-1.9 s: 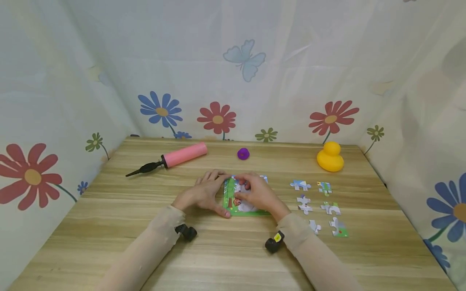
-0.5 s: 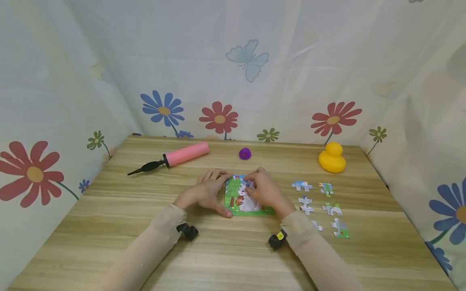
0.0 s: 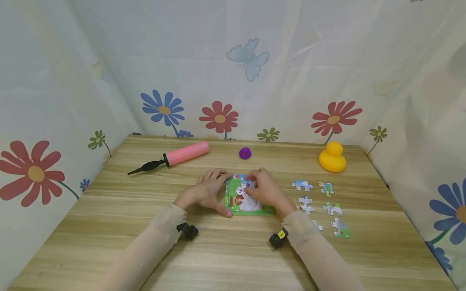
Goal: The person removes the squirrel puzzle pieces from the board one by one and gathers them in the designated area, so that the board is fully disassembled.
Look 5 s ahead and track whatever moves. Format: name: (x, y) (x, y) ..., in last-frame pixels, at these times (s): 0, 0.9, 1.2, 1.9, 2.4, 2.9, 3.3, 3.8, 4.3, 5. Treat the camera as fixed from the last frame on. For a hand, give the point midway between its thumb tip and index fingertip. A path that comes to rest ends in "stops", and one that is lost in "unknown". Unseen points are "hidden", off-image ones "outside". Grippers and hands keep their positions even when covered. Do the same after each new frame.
puzzle piece with treetop and blue sky: (236, 180) (237, 181) (239, 180) (248, 175) (265, 169) (286, 172) (286, 178) (283, 184) stops
right hand: (240, 183) (241, 181) (241, 179) (246, 175) (261, 170) (281, 171) (281, 178) (279, 182) (278, 184) (278, 177)

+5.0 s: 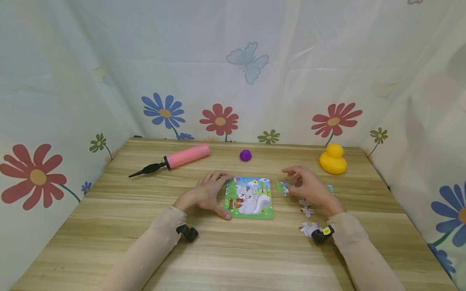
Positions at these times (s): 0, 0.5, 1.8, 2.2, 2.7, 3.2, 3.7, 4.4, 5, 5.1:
puzzle piece with tree and squirrel face: (234, 195) (234, 195) (234, 195) (234, 195) (234, 193) (234, 193) (235, 193) (240, 186) (266, 167) (272, 167)
right hand: (279, 179) (272, 170) (234, 189) (233, 191) (233, 193) (233, 194) (233, 194) (236, 186) (257, 169) (263, 168)

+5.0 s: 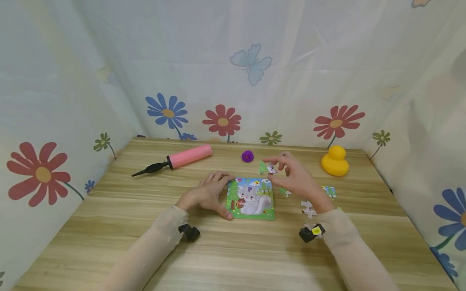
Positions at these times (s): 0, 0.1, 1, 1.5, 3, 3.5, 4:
puzzle piece with tree and squirrel face: (268, 168) (274, 168) (290, 195) (290, 203) stops
right hand: (260, 170) (265, 169) (282, 195) (280, 203) (276, 190) (264, 177) (245, 180)

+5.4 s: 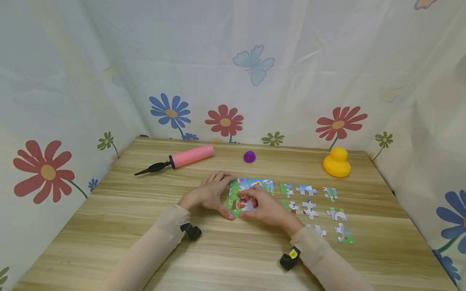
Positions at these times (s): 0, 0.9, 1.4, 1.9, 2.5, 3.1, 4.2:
puzzle piece with tree stump and grass: (237, 207) (237, 206) (238, 203) (248, 189) (289, 172) (292, 200) (291, 225)
right hand: (234, 203) (234, 204) (236, 202) (244, 188) (280, 172) (288, 198) (284, 222)

